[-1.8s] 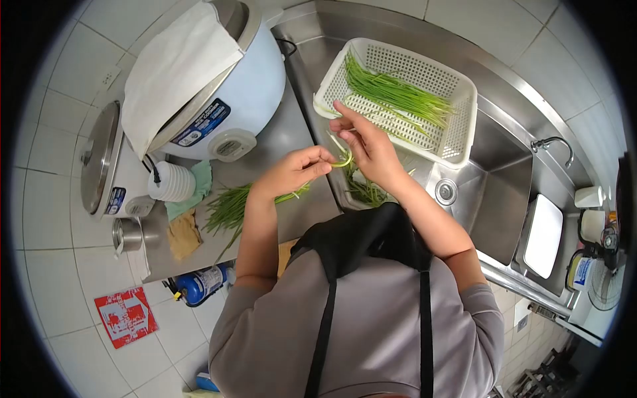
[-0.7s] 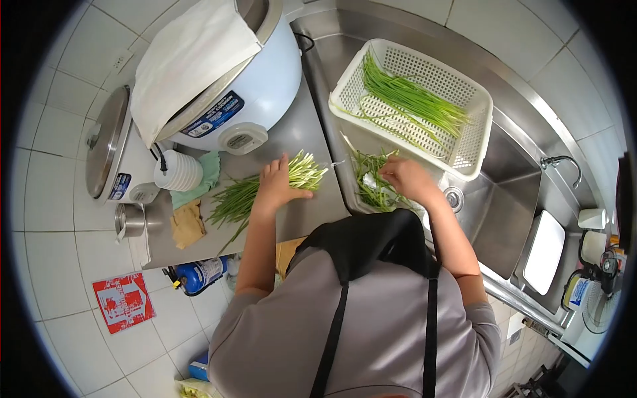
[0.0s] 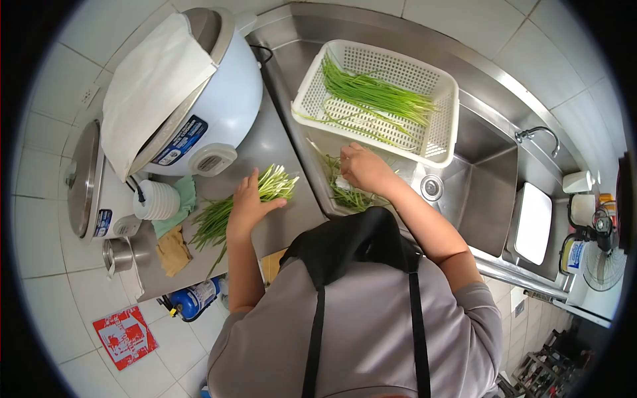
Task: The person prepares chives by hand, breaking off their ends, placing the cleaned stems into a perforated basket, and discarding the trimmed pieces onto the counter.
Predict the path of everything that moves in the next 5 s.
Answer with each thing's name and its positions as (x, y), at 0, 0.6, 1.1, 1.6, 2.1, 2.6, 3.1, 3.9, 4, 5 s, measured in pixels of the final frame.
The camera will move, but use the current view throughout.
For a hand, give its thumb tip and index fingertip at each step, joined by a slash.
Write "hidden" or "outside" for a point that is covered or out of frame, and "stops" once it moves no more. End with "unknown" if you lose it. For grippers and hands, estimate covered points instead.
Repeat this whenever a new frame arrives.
green chive stem: hidden (387, 113) (409, 91) (410, 86) (349, 83) (309, 72) (363, 87) (355, 96) (358, 99) (303, 123)
left hand: (285, 204)/(254, 171) (296, 178)/(282, 148) (385, 127)/(385, 102) (399, 91)/(403, 91) (340, 60)/(354, 57) (287, 49)/(295, 44) (357, 81)/(361, 78) (351, 101)/(350, 102) (355, 103)/(354, 103) (302, 130)/(306, 125)
right hand: (348, 178)/(344, 173) (411, 136)/(409, 131) (445, 94)/(445, 93) (450, 90)/(447, 84) (370, 145)/(372, 147) (371, 138)/(365, 145) (380, 84)/(382, 79) (420, 90)/(420, 83) (410, 93)/(409, 86) (365, 101)/(362, 76)

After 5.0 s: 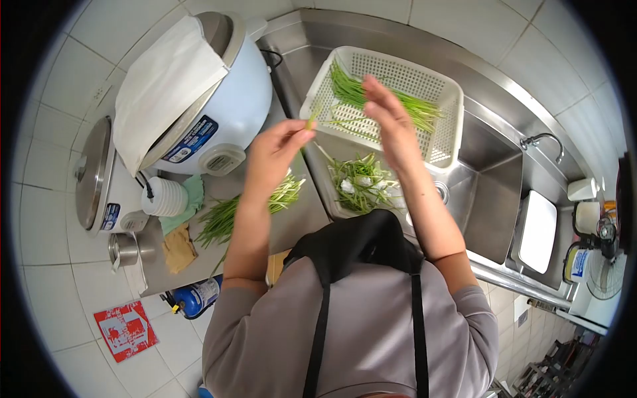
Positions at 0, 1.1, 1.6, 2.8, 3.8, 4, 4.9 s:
green chive stem: hidden (398, 116) (411, 120) (335, 131) hidden hidden hidden
green chive stem: hidden hidden hidden hidden (396, 91) (412, 58) (403, 92)
left hand: (308, 132)/(312, 127) (366, 131)/(366, 110) (405, 120)/(403, 122) (331, 105)/(338, 118) (365, 152)/(367, 140) (383, 105)/(383, 87) (392, 97)/(394, 98)
right hand: (368, 105)/(366, 81) (428, 118)/(429, 115) (427, 121)/(427, 118) (371, 152)/(364, 153) (429, 97)/(431, 93) (445, 77)/(447, 78) (412, 91)/(408, 91)

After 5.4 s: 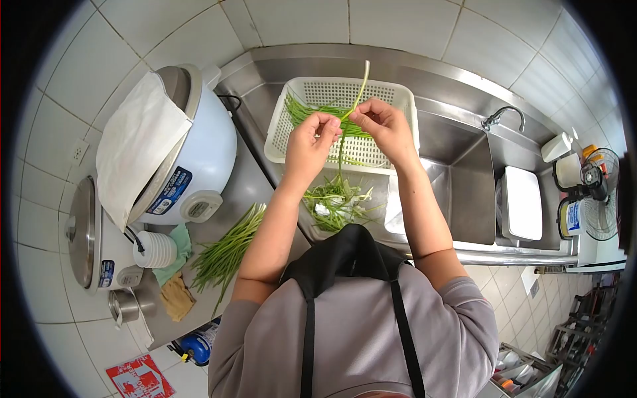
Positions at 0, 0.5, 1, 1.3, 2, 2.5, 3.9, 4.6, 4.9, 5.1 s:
green chive stem: (344, 117) (343, 116) (335, 126) (326, 140) (297, 130) (269, 147) hidden hidden hidden hidden
green chive stem: hidden hidden hidden hidden hidden hidden (346, 117) (337, 86) (336, 100) (335, 104)
left hand: (337, 122)/(337, 123) (344, 126)/(346, 125) (333, 130)/(337, 131) (321, 143)/(323, 144) (297, 124)/(300, 121) (207, 114)/(231, 114) (261, 231)/(235, 210) (317, 112)/(315, 99) (340, 106)/(338, 97) (336, 109)/(335, 104)
right hand: (353, 116)/(355, 116) (351, 110)/(348, 108) (367, 103)/(371, 104) (420, 86)/(419, 89) (319, 155)/(312, 158) (326, 167)/(323, 175) (382, 135)/(384, 129) (377, 81)/(378, 82) (371, 88)/(371, 83) (355, 98)/(350, 91)

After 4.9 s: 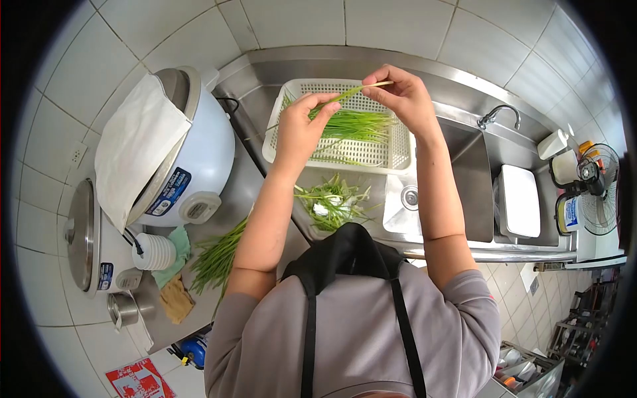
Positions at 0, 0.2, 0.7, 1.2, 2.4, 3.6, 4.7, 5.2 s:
green chive stem: (333, 99) (333, 104) (299, 109) (284, 108) (240, 230) hidden hidden hidden
green chive stem: hidden hidden hidden hidden hidden (327, 93) (351, 129) (325, 137)
left hand: (337, 105)/(335, 97) (333, 109)/(332, 104) (300, 112)/(304, 111) (265, 88)/(278, 81) (233, 232)/(234, 225) (344, 119)/(342, 110) (345, 138)/(349, 138) (320, 138)/(323, 140)
right hand: (367, 87)/(367, 83) (352, 97)/(347, 91) (408, 80)/(403, 80) (315, 158)/(315, 160) (362, 135)/(363, 135) (364, 104)/(363, 107) (358, 120)/(356, 120) (392, 114)/(393, 117)

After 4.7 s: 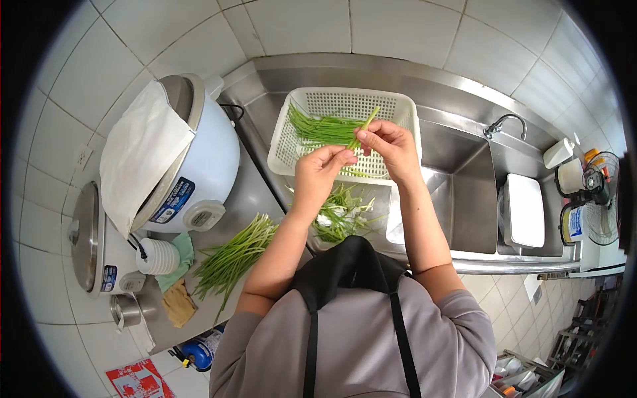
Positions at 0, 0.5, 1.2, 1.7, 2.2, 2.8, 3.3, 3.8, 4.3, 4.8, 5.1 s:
green chive stem: (354, 143) (328, 150) (310, 138) (315, 192) hidden hidden hidden hidden hidden hidden hidden
green chive stem: hidden hidden hidden hidden hidden (341, 132) (320, 109) (289, 110) (261, 117) (241, 130) (271, 136)
left hand: (348, 152)/(352, 152) (323, 152)/(327, 154) (303, 131)/(312, 128) (306, 198)/(305, 197) (320, 197)/(321, 195) (319, 157)/(317, 150) (324, 110)/(334, 113) (273, 94)/(285, 88) (227, 93)/(244, 82) (225, 122)/(240, 111) (275, 141)/(289, 140)
right hand: (361, 135)/(359, 135) (396, 128)/(397, 132) (318, 158)/(315, 160) (329, 203)/(326, 198) (355, 145)/(352, 145) (363, 139)/(363, 136) (394, 91)/(389, 88) (327, 149)/(328, 153) (335, 161)/(341, 161) (328, 193)/(325, 189) (309, 156)/(295, 143)

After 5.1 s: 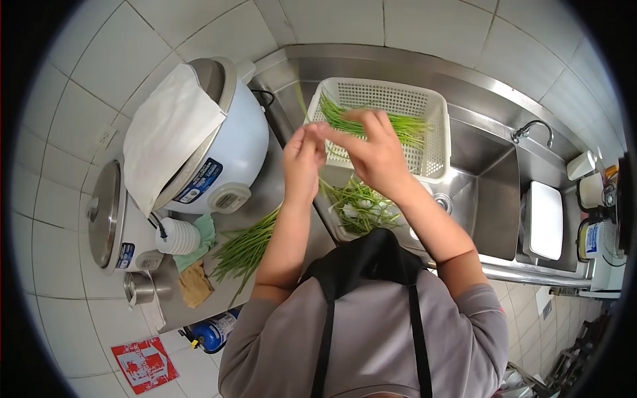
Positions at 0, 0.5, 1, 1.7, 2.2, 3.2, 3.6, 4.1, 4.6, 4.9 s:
green chive stem: (307, 121) (305, 176) (263, 228) hidden hidden hidden hidden hidden hidden hidden
green chive stem: hidden hidden hidden (382, 124) (374, 103) (379, 104) (369, 106) (377, 93) (368, 97) (344, 96)
left hand: (311, 126)/(324, 127) (303, 179)/(309, 180) (261, 236)/(267, 238) (291, 218)/(292, 217) (350, 147)/(354, 142) (377, 108)/(383, 108) (365, 108)/(370, 110) (379, 88)/(384, 98) (369, 98)/(367, 102) (340, 72)/(357, 74)
right hand: (346, 144)/(332, 130) (370, 124)/(371, 126) (366, 204)/(363, 200) (414, 137)/(414, 134) (412, 91)/(412, 91) (391, 95)/(393, 95) (428, 79)/(430, 77) (446, 78)/(445, 68) (411, 84)/(414, 82) (401, 96)/(389, 95)

